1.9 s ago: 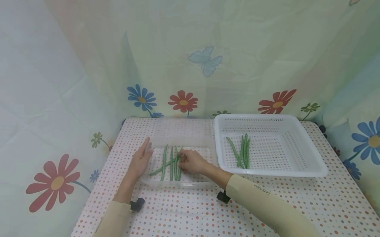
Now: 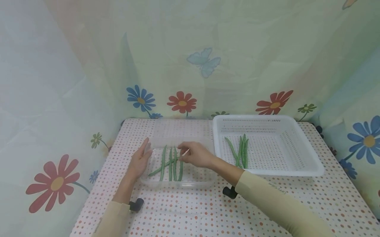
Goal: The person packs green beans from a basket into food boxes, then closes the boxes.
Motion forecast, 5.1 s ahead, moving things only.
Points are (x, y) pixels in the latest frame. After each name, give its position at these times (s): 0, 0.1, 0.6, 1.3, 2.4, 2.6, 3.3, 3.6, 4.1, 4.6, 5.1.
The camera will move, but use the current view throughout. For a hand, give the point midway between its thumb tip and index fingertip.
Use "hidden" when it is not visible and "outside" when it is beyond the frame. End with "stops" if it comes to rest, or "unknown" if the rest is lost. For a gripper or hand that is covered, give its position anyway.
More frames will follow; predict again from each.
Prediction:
right hand: (186, 154) (187, 152) (196, 141) (207, 135) (231, 130) (235, 132) (236, 140) (237, 145) (237, 148) (237, 148) (238, 145)

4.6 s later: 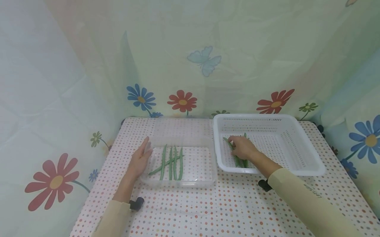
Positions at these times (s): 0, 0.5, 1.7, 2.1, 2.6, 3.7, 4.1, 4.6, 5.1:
green bean: (233, 151) (233, 151) (234, 146) (234, 144) (232, 140) (226, 131) (218, 133) (210, 137) (201, 139)
right hand: (238, 147) (239, 145) (240, 139) (239, 138) (238, 132) (233, 124) (225, 125) (216, 128) (207, 134)

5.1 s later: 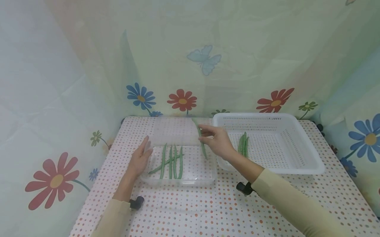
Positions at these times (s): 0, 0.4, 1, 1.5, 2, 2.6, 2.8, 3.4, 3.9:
green bean: (201, 138) (194, 143) (191, 147) (187, 151) (185, 157) (186, 162) stops
right hand: (207, 133) (199, 137) (195, 141) (192, 144) (189, 149) (192, 152) (192, 154) (191, 155) (192, 151)

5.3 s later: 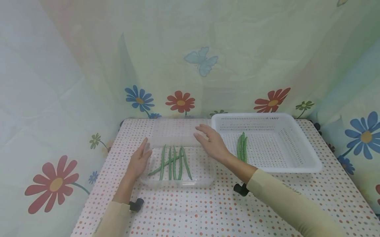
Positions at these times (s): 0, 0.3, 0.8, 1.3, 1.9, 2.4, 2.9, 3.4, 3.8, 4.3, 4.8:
right hand: (204, 131) (209, 128) (219, 127) (226, 127) (234, 127) (239, 128) (246, 132) (247, 138) (248, 141) (247, 142) (246, 145)

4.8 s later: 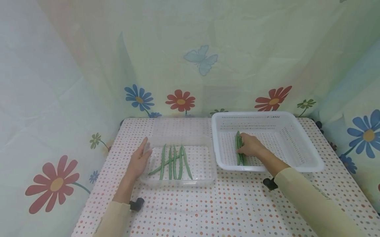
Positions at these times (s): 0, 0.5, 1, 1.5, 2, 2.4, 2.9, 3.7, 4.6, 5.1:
green bean: (242, 150) (241, 150) (240, 149) (240, 146) (237, 141) (230, 138) (225, 135) (210, 137) (196, 144) (191, 151)
right hand: (247, 144) (246, 144) (245, 141) (246, 136) (243, 130) (236, 128) (231, 125) (216, 126) (202, 135) (197, 141)

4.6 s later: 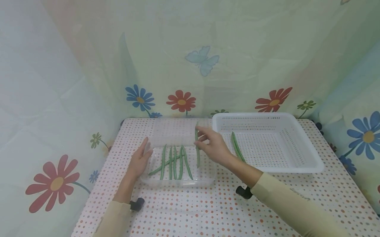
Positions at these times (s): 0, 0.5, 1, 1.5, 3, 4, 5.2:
green bean: (197, 145) (192, 151) (189, 156) (187, 159) (185, 163) stops
right hand: (203, 135) (198, 141) (195, 147) (192, 149) (191, 154) (217, 132) (235, 132)

